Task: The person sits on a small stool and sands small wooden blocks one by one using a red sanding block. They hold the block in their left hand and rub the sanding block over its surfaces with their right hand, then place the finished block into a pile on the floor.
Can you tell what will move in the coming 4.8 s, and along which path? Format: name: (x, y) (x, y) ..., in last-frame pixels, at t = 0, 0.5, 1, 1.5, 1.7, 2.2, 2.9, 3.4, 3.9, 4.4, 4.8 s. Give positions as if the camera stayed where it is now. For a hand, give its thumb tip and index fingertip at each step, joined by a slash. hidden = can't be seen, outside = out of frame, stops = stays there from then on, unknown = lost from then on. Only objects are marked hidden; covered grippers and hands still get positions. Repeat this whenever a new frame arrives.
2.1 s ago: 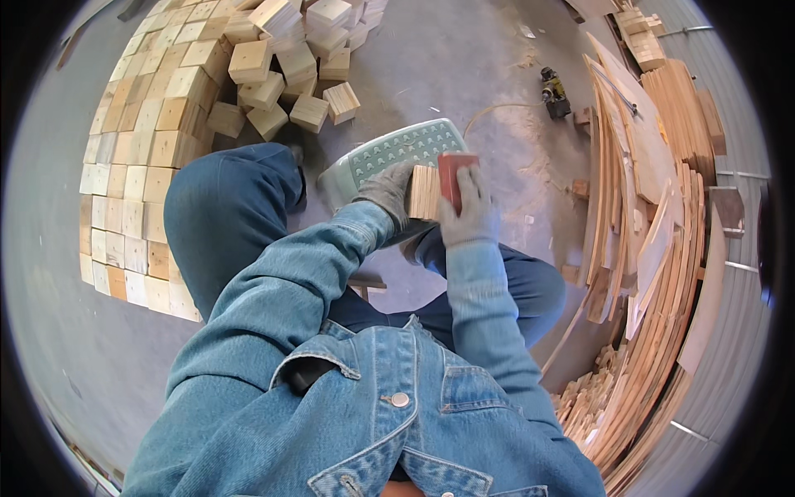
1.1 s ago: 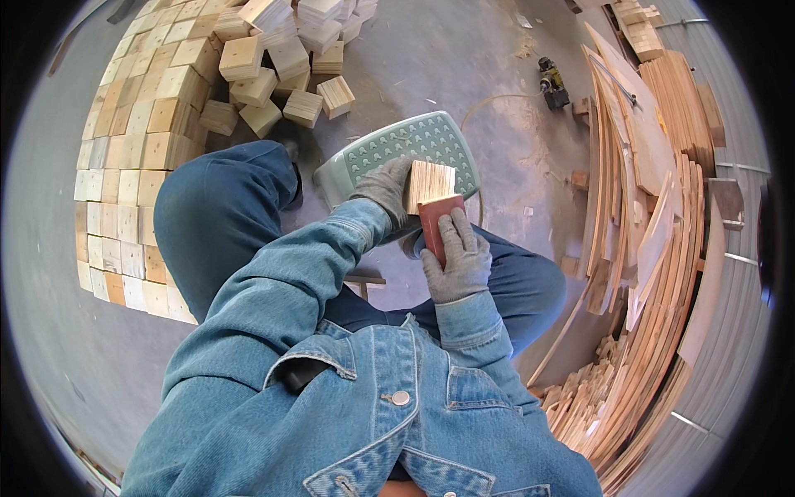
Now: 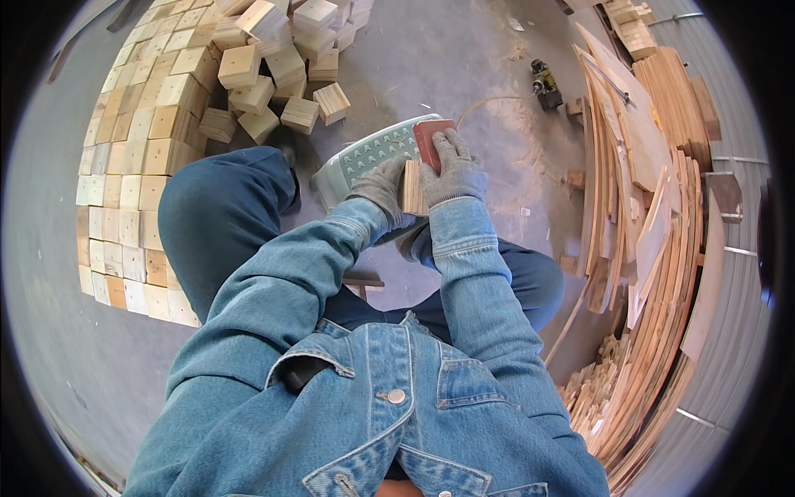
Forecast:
red sanding block: (436, 145) (425, 208) (427, 200) (442, 147) (447, 175) (451, 162) (448, 186) (446, 223) (457, 149) (443, 195) (449, 181)
right hand: (425, 172)/(437, 140) (416, 236)/(424, 201) (417, 227)/(427, 191) (432, 173)/(445, 142) (434, 199)/(449, 163) (440, 185)/(455, 153) (435, 210)/(452, 174) (429, 250)/(448, 213) (440, 174)/(459, 144) (430, 221)/(444, 185) (433, 206)/(450, 172)

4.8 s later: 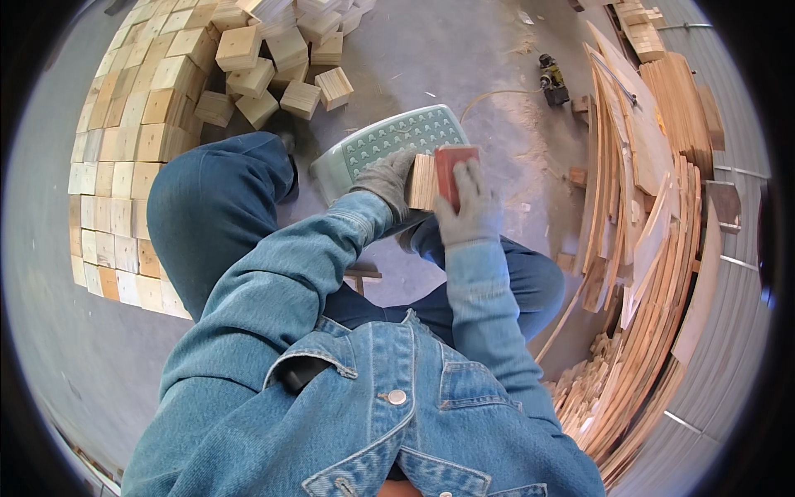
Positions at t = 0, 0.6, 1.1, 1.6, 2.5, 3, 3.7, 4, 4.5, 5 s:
red sanding block: (457, 176) (436, 139) (433, 208) (441, 171) (437, 202) (440, 143) (451, 175) (461, 171) (460, 190) (477, 188)
right hand: (439, 201)/(459, 166) (424, 165)/(438, 133) (421, 240)/(433, 203) (427, 200)/(442, 162) (424, 230)/(436, 194) (430, 175)/(442, 139) (440, 204)/(454, 168) (445, 197)/(465, 162) (444, 216)/(463, 180) (462, 199)/(485, 178)

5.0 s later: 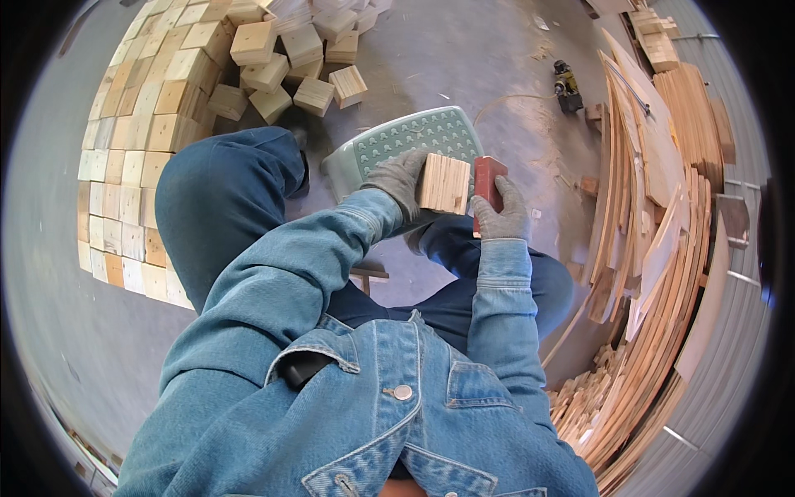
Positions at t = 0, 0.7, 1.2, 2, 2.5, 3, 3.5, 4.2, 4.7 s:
layered wooden block: (443, 184) (440, 181) (442, 146) (437, 149) (440, 153) (434, 171) stops
red sanding block: (488, 190) (474, 194) (477, 190) (479, 190) (475, 190) (470, 206) (457, 199) (470, 177) (473, 153)
left hand: (439, 211)/(428, 153) (445, 217)/(420, 154) (446, 203)/(426, 141) (426, 184)/(405, 120) (437, 181)/(423, 126) (431, 201)/(417, 134) (433, 201)/(425, 148) stops
right hand: (473, 201)/(496, 180) (463, 206)/(482, 183) (464, 201)/(484, 179) (464, 200)/(487, 179) (458, 202)/(480, 180) (456, 218)/(477, 195) (441, 226)/(463, 193) (449, 202)/(472, 170) (453, 176)/(475, 144)

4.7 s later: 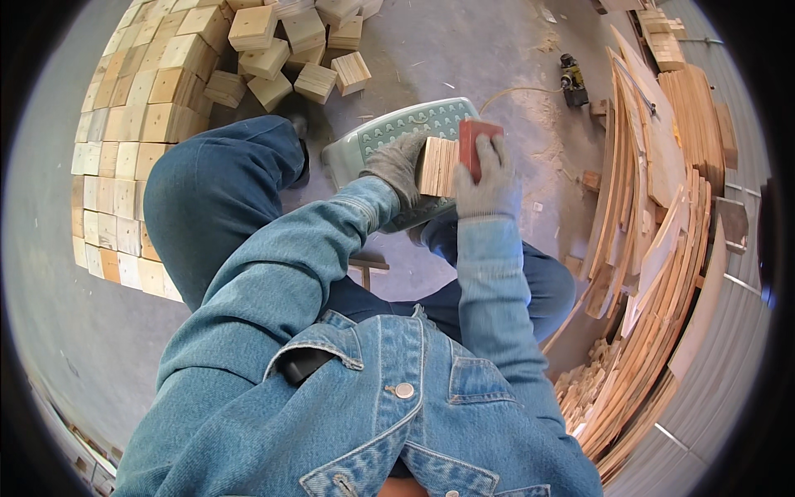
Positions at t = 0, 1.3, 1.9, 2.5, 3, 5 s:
red sanding block: (481, 149) (486, 174) (490, 147) (487, 199) (489, 144) (489, 156)
right hand: (460, 171)/(483, 140) (463, 197)/(487, 166) (471, 169)/(491, 140) (467, 221)/(488, 187) (471, 164)/(490, 134) (469, 176)/(492, 147)

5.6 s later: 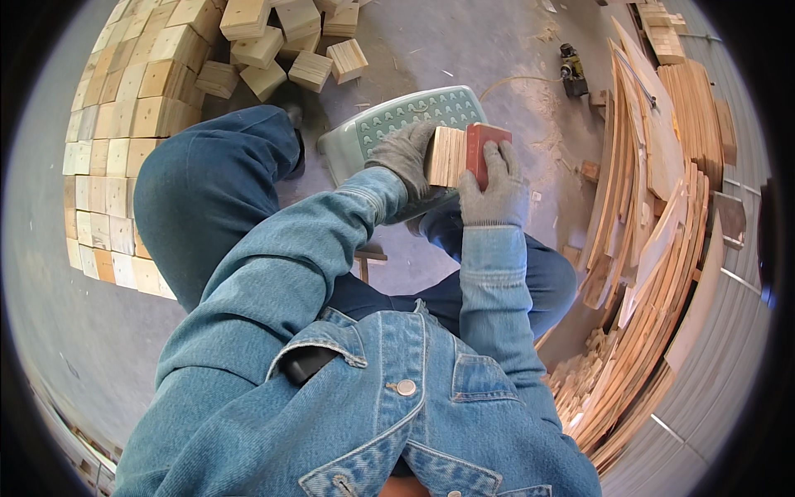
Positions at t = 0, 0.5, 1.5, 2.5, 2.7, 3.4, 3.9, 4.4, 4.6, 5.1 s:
red sanding block: (488, 154) (484, 165) (485, 164) (479, 185) (478, 200) (480, 182) (479, 124) (460, 201) (459, 184) (460, 147)
right hand: (467, 176)/(491, 145) (461, 189)/(486, 156) (463, 189)/(488, 155) (456, 210)/(480, 174) (456, 223)/(479, 188) (456, 205)/(480, 170) (458, 147)/(481, 118) (439, 227)/(462, 189) (441, 209)/(459, 171) (439, 174)/(460, 139)

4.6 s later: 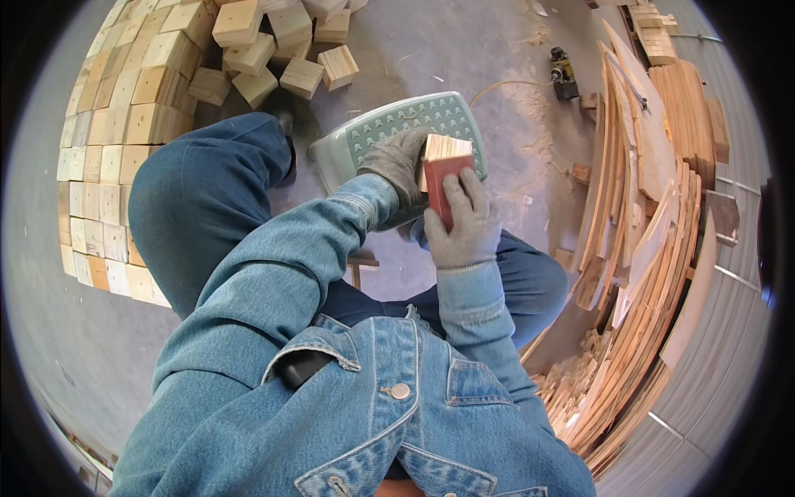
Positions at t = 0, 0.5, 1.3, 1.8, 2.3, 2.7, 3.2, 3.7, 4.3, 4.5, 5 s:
layered wooden block: (445, 155) (439, 163) (433, 168) (448, 159) (432, 170) (447, 157) (433, 167) (447, 156) (434, 163) (445, 155) (438, 164)
red sanding block: (450, 190) (450, 153) (454, 118) (442, 201) (450, 124) (441, 201) (456, 115) (443, 195) (455, 142) (450, 190) (467, 122)
right hand: (432, 216)/(450, 178) (429, 181)/(450, 145) (436, 145)/(456, 112) (426, 228)/(439, 189) (428, 149)/(449, 115) (423, 230)/(441, 190) (438, 136)/(457, 105) (426, 224)/(444, 186) (435, 168)/(458, 132) (430, 218)/(452, 178) (448, 146)/(467, 117)

